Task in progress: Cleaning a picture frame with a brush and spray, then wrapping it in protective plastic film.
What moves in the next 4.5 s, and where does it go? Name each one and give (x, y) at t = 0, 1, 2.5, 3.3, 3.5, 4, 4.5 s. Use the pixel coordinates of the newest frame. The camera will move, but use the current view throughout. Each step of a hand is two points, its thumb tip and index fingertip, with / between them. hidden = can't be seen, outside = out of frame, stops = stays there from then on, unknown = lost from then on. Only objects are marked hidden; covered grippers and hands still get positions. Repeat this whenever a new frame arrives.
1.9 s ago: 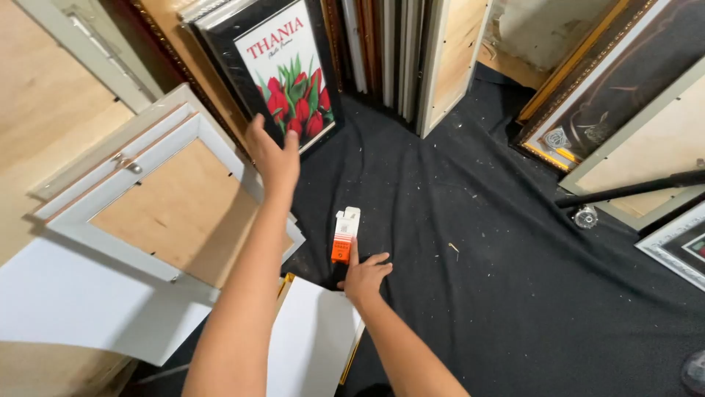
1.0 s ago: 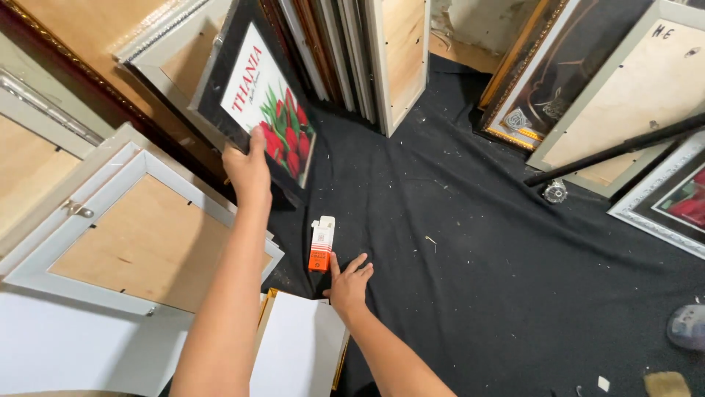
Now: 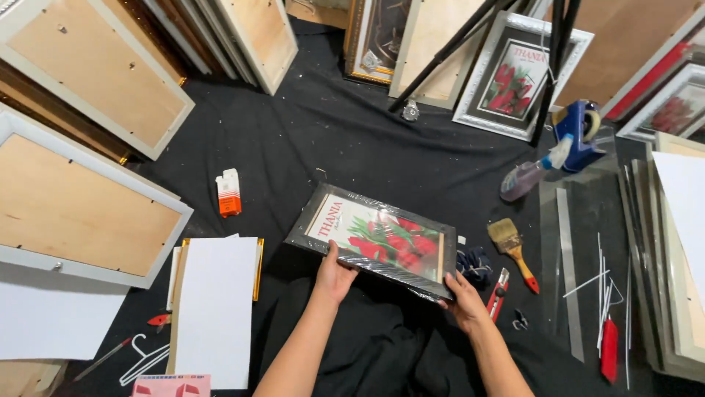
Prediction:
black picture frame with tulip print: (377, 238) (387, 233) (411, 237) stops
paintbrush with red-tipped handle: (512, 249) (512, 249) (514, 239) (523, 240) (523, 230) (466, 207) (395, 180)
left hand: (330, 242)/(346, 237) (310, 235)/(310, 231) (365, 262)/(333, 236) (367, 257)/(335, 236) (359, 247)/(338, 238) (331, 235)/(322, 227) (326, 238)/(319, 236)
right hand: (448, 275)/(441, 268) (450, 281)/(457, 264) (522, 237)/(522, 239) (516, 242)/(525, 234) (517, 223)/(524, 226) (463, 208)/(465, 209) (391, 184)/(393, 187)

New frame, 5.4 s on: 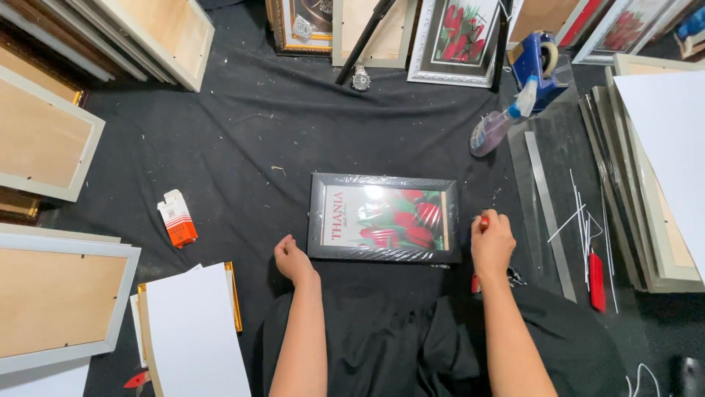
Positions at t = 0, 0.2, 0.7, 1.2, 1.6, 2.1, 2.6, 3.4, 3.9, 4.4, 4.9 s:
paintbrush with red-tipped handle: (484, 224) (402, 224) (365, 246) (471, 245) (442, 216) (367, 188) (501, 215) (498, 221) stops
spray bottle with blue collar: (499, 125) (499, 125) (499, 125) (499, 125) (499, 125) (499, 125) (499, 125) (506, 132) (454, 280) (438, 291) (412, 286)
left hand: (289, 240)/(290, 234) (285, 242)/(286, 237) (278, 240)/(281, 236) (284, 237)/(285, 234) (299, 228)/(298, 231) (300, 224)/(303, 229) (309, 229)/(305, 231) stops
right hand: (480, 220)/(481, 222) (404, 230)/(402, 229) (375, 243)/(376, 241) (482, 239)/(482, 242) (438, 217)/(439, 218) (371, 185)/(372, 185) (499, 248)/(488, 232) (515, 114)/(535, 113) (436, 234)/(442, 240) (418, 247)/(427, 255) (381, 254)/(392, 243)

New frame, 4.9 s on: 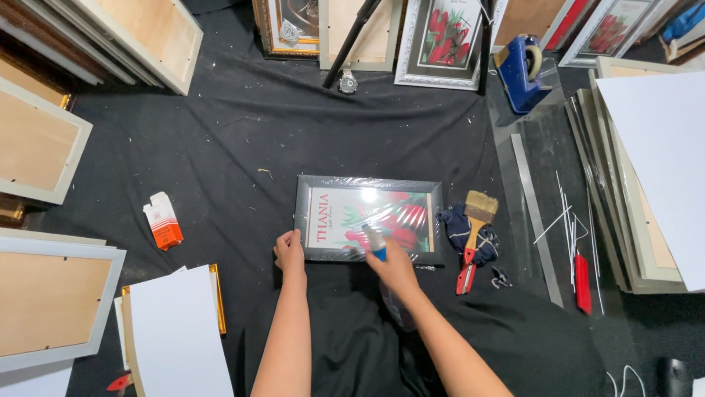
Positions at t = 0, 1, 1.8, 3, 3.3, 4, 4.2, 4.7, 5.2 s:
spray bottle with blue collar: (392, 285) (468, 138) stops
dark blue rag: (467, 234) (467, 234) (481, 221) (527, 220) (495, 247) (416, 227) (413, 213) (395, 214) (395, 220)
left hand: (298, 229)/(294, 234) (331, 254)/(291, 231) (330, 252)/(291, 231) (324, 254)/(294, 225) (475, 286)/(452, 238) (323, 252)/(304, 214) (327, 258)/(293, 215) (324, 260)/(299, 212) (321, 261)/(298, 212)
right hand: (363, 254)/(375, 243) (466, 136)/(495, 118) (492, 217)/(497, 228) (568, 217)/(565, 224) (536, 222)/(525, 219) (421, 215)/(422, 209) (396, 220)/(405, 205) (396, 224)/(397, 206) (398, 239)/(395, 220)

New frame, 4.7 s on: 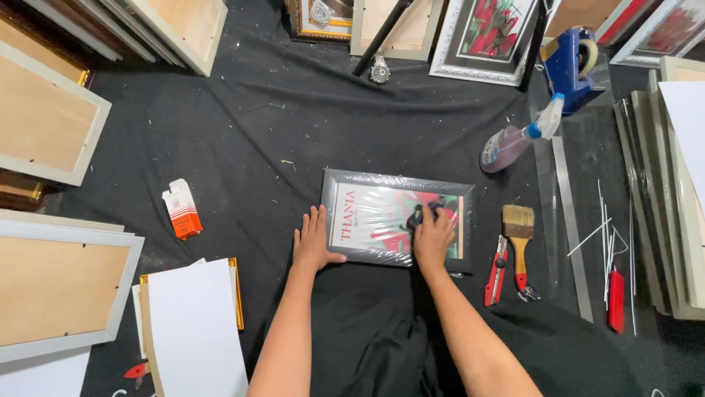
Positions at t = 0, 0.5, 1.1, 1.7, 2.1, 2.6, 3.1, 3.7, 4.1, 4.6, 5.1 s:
dark blue rag: (424, 216) (424, 223) (458, 237) (488, 243) (409, 220) (354, 203) (372, 189) (419, 176) (457, 182) (474, 177) (467, 175)
left hand: (344, 259)/(320, 207) (341, 259)/(320, 206) (340, 248)/(320, 206) (339, 246)/(320, 205) (337, 243)/(319, 203) (327, 230)/(323, 197) (322, 224)/(324, 195) stops
right hand: (421, 225)/(424, 206) (423, 240)/(421, 221) (458, 254)/(464, 243) (473, 255)/(485, 241) (411, 240)/(413, 229) (359, 234)/(354, 215) (362, 212)/(359, 196) (399, 196)/(404, 178) (460, 200)/(465, 184) (472, 199)/(479, 187) (460, 198)/(469, 183)

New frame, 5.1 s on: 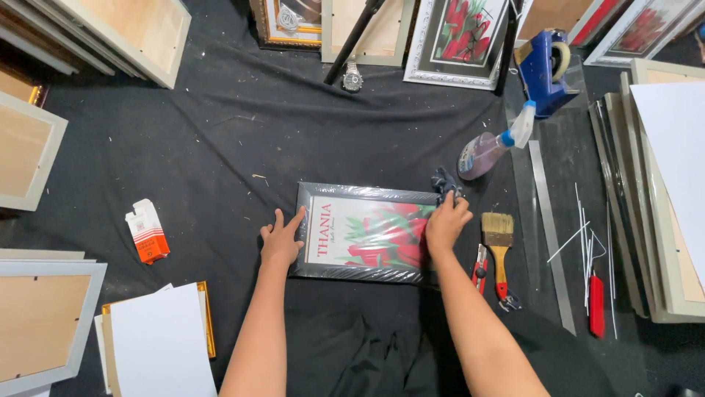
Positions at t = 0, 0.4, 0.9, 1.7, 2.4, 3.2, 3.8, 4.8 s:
dark blue rag: (445, 184) (368, 180) (324, 195) (313, 184) (306, 219) (297, 215) (302, 230) (394, 243)
right hand: (440, 206)/(448, 191) (353, 200)/(359, 183) (343, 212)/(333, 196) (340, 210)/(344, 190) (309, 256)/(298, 238) (313, 234)/(305, 217) (315, 239)/(306, 224) (411, 267)/(407, 253)

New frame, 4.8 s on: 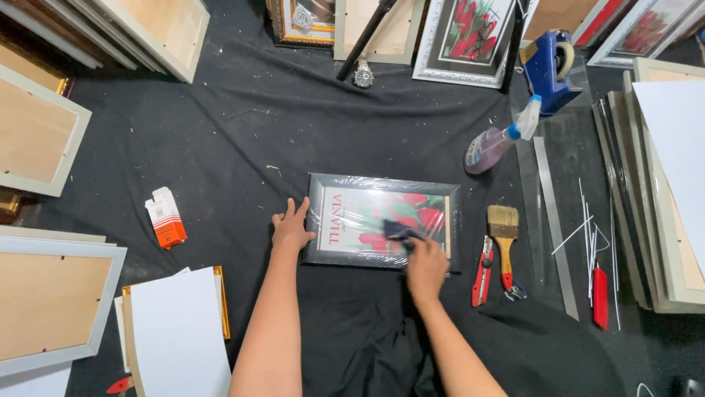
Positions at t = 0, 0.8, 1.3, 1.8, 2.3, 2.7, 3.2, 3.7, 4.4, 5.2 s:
dark blue rag: (399, 230) (353, 238) (331, 231) (449, 225) (443, 215) (434, 186) (451, 207) (379, 176) (360, 175) (316, 172)
right hand: (415, 254)/(411, 241) (361, 263)/(351, 250) (346, 257)/(337, 242) (428, 245)/(430, 230) (437, 244)/(444, 228) (440, 204)/(446, 186) (448, 236)/(458, 224) (373, 200)/(373, 180) (355, 204)/(356, 182) (325, 189)/(318, 169)

